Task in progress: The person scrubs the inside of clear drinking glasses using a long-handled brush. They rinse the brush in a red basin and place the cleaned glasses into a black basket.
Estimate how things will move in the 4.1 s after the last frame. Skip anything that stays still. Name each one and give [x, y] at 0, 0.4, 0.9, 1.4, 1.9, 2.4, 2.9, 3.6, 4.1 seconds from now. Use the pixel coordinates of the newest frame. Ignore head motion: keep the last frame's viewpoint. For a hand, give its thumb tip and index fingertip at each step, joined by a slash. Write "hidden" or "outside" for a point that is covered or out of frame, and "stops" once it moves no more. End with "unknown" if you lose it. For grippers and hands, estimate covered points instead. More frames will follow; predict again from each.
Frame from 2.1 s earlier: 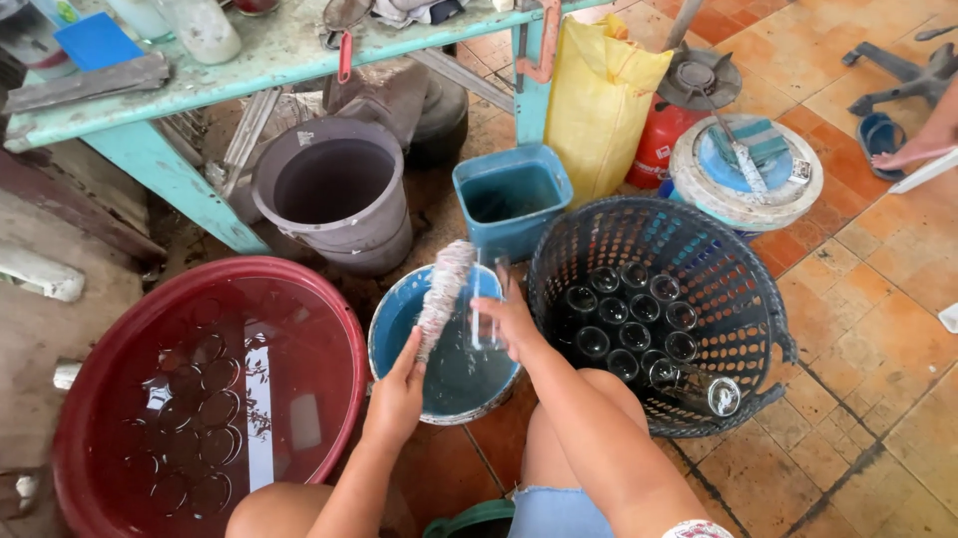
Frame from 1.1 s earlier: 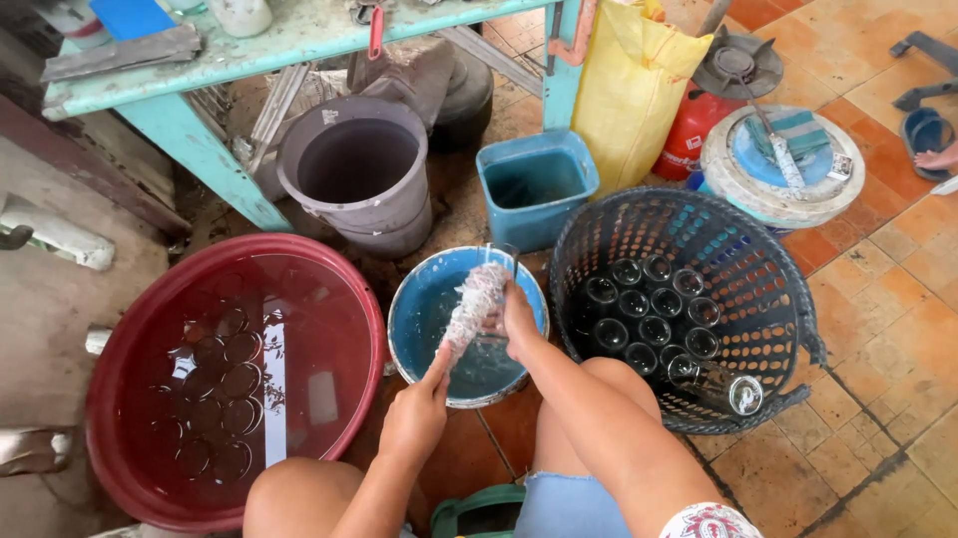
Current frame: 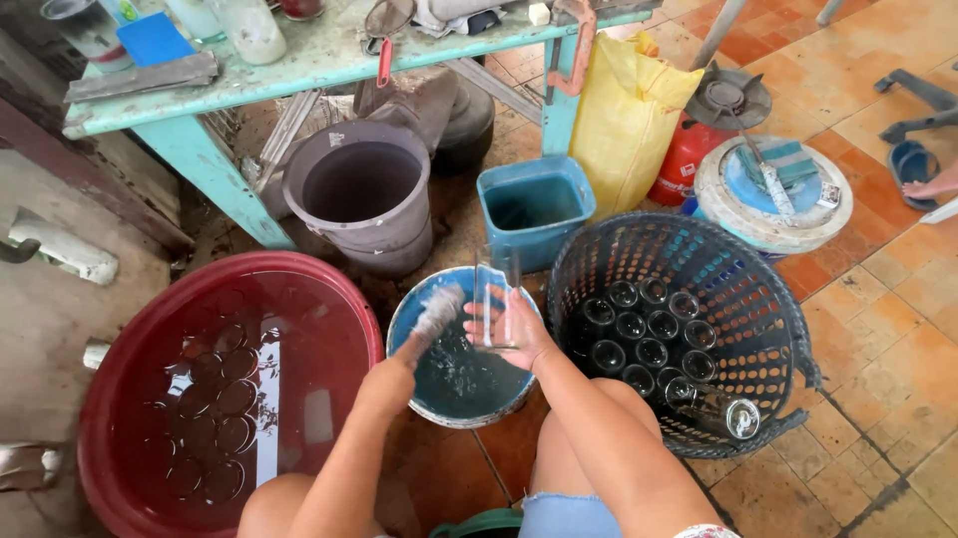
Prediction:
long-handled brush with white wrapped head: [427, 326] [444, 360] [444, 319] [423, 295] [446, 369] [460, 348] [440, 322] [438, 348] [434, 347]
tall clear drinking glass: [495, 299] [497, 301] [483, 321] [479, 318] [487, 306] [488, 316] [483, 322] [495, 300] [491, 313]
left hand: [413, 365]/[415, 337] [421, 403]/[424, 371] [419, 378]/[426, 339] [408, 353]/[405, 316] [434, 382]/[439, 369] [422, 407]/[434, 367] [413, 385]/[419, 345] [424, 370]/[435, 357] [405, 409]/[404, 374]
right hand: [514, 287]/[486, 283] [516, 287]/[491, 287] [493, 297]/[477, 297] [500, 297]/[474, 291] [510, 288]/[481, 290] [507, 290]/[470, 313] [499, 295]/[472, 295] [519, 284]/[485, 281] [511, 285]/[487, 297]

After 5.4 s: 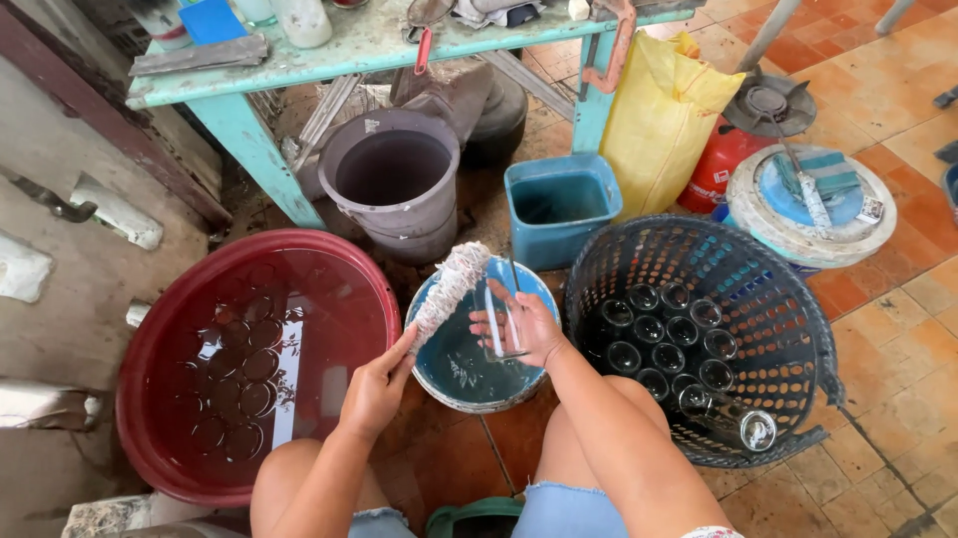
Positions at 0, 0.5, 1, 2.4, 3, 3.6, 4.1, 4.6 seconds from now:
long-handled brush with white wrapped head: [439, 302] [447, 307] [451, 310] [454, 349] [404, 310] [479, 332] [515, 333] [518, 330]
tall clear drinking glass: [503, 311] [506, 313] [503, 310] [519, 309] [494, 304] [516, 300] [533, 295] [541, 287]
left hand: [409, 359]/[414, 326] [418, 361]/[424, 327] [416, 370]/[425, 332] [433, 361]/[440, 352] [370, 321]/[387, 303] [456, 361]/[456, 350] [509, 404]/[498, 349] [480, 383]/[481, 351]
right hand: [512, 295]/[486, 283] [516, 287]/[488, 293] [522, 287]/[494, 286] [501, 314]/[525, 279] [493, 334]/[512, 282] [505, 335]/[487, 286] [548, 279]/[521, 283] [560, 272]/[526, 273]

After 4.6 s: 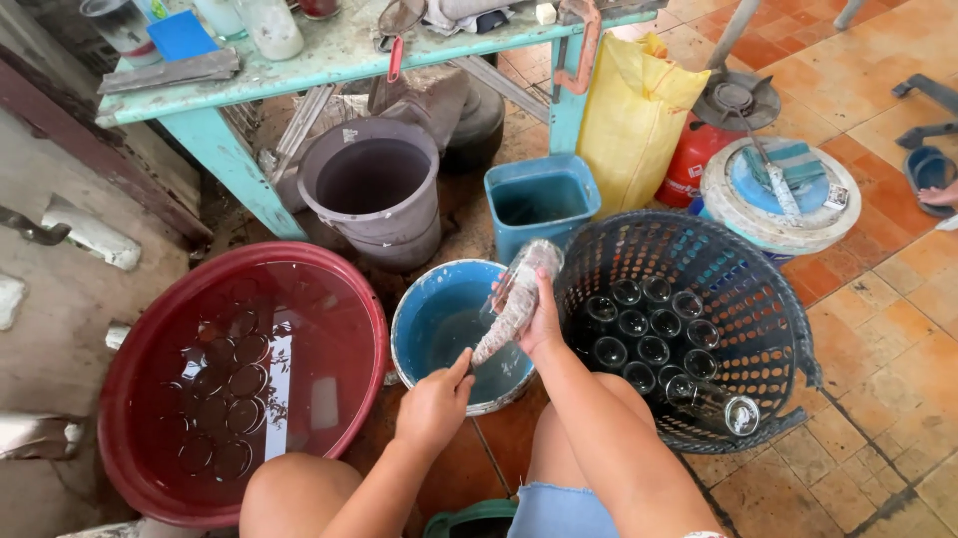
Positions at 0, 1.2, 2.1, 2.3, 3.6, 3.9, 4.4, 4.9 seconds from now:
long-handled brush with white wrapped head: [503, 326] [467, 350] [458, 346] [456, 333] [504, 332] [487, 325] [509, 318] [515, 317]
left hand: [467, 379]/[467, 349] [413, 410]/[412, 391] [395, 391]/[410, 373] [401, 384]/[399, 355] [470, 393]/[477, 374] [442, 393]/[444, 365] [479, 392]/[498, 380] [472, 382]/[495, 377]
right hand: [541, 267]/[508, 270] [550, 264]/[550, 271] [545, 264]/[549, 269] [536, 264]/[549, 268] [572, 263]/[510, 266] [561, 260]/[512, 262] [573, 263]/[517, 246] [581, 264]/[525, 246]

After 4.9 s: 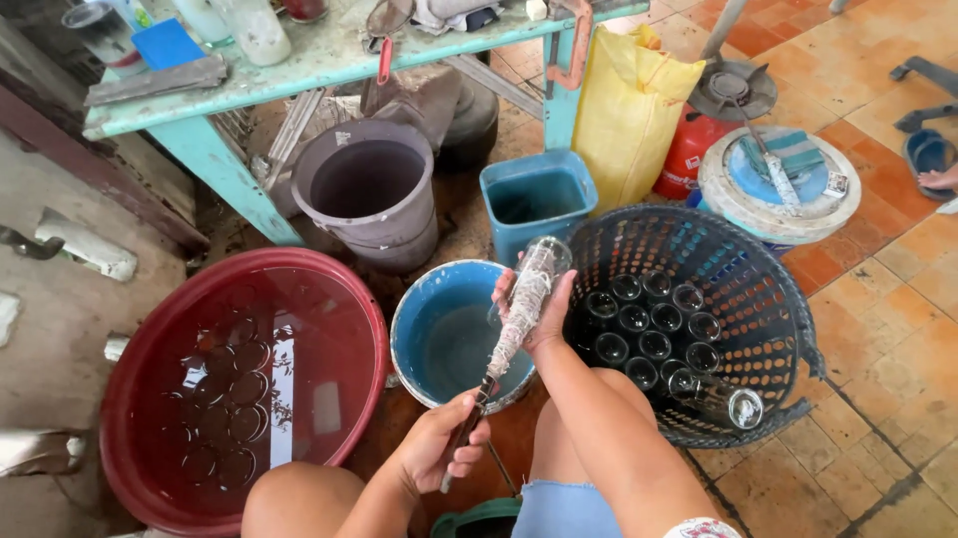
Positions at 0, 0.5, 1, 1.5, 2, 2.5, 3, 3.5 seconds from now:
long-handled brush with white wrapped head: [513, 329] [492, 333] [409, 353] [409, 327] [415, 324] [387, 317] [371, 317] [409, 333]
tall clear drinking glass: [531, 284] [531, 283] [536, 292] [501, 307] [479, 356] [485, 287] [493, 297] [510, 287]
left hand: [472, 397]/[495, 391] [450, 414]/[448, 383] [361, 430]/[365, 405] [377, 398]/[380, 376] [383, 393]/[386, 374] [362, 396]/[365, 374] [350, 406]/[352, 386] [375, 419]/[379, 392]
right hand: [579, 271]/[522, 254] [572, 264]/[516, 273] [545, 271]/[548, 271] [479, 310]/[514, 293] [487, 318]/[494, 353] [476, 298]/[492, 259] [508, 301]/[509, 268] [517, 273]/[531, 270]

